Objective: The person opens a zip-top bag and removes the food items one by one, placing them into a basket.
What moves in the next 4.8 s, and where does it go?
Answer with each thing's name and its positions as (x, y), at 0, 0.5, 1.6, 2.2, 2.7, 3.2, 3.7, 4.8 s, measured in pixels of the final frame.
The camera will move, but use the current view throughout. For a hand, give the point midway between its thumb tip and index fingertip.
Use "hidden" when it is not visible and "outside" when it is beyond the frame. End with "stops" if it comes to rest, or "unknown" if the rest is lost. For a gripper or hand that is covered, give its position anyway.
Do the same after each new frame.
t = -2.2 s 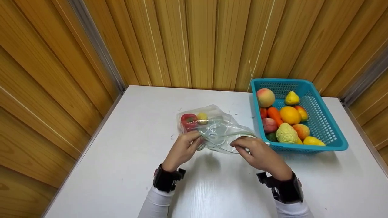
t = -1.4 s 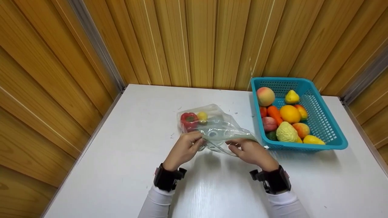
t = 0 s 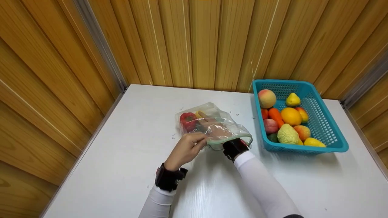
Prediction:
clear zip-top bag: (214, 126) (212, 125) (218, 126) (221, 126) (222, 127) stops
yellow lemon: (199, 115) hidden hidden hidden (218, 126) (219, 132) (226, 137) (233, 147)
right hand: (201, 131) (198, 126) (217, 125) (226, 123) (218, 132) (219, 137) (227, 140) (231, 146)

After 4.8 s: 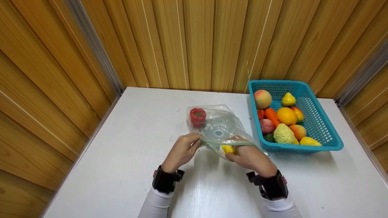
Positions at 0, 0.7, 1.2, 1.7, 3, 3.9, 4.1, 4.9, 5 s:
yellow lemon: (229, 148) (235, 152) (242, 152) (249, 151) (280, 105) (281, 103) (276, 106) (265, 112) (265, 112)
right hand: (227, 147) (231, 153) (239, 153) (245, 153) (278, 106) (283, 101) (286, 101) (280, 97) (278, 98)

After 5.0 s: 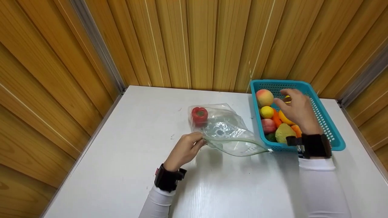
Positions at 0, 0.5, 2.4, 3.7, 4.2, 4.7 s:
clear zip-top bag: (225, 130) (225, 130) (222, 130) (219, 125) stops
right hand: (280, 98) (261, 122) (218, 136) (205, 120) (210, 121) (205, 118)

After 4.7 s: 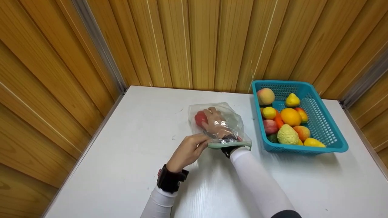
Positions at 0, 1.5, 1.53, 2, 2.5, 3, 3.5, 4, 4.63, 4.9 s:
clear zip-top bag: (219, 126) (221, 128) (221, 128) (224, 130) (225, 131) (227, 131) (227, 131) (226, 130) (220, 127) (220, 128)
red bell pepper: (203, 119) (213, 131) (213, 132) (219, 138) (224, 144) (231, 151) (233, 153) (237, 151) (242, 152) (246, 151)
right hand: (207, 118) (212, 133) (212, 133) (219, 142) unknown

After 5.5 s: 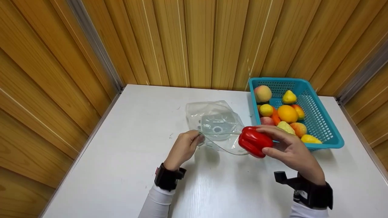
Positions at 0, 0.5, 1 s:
red bell pepper: (255, 142) (275, 120) (285, 94)
right hand: (263, 140) (284, 119) (291, 93)

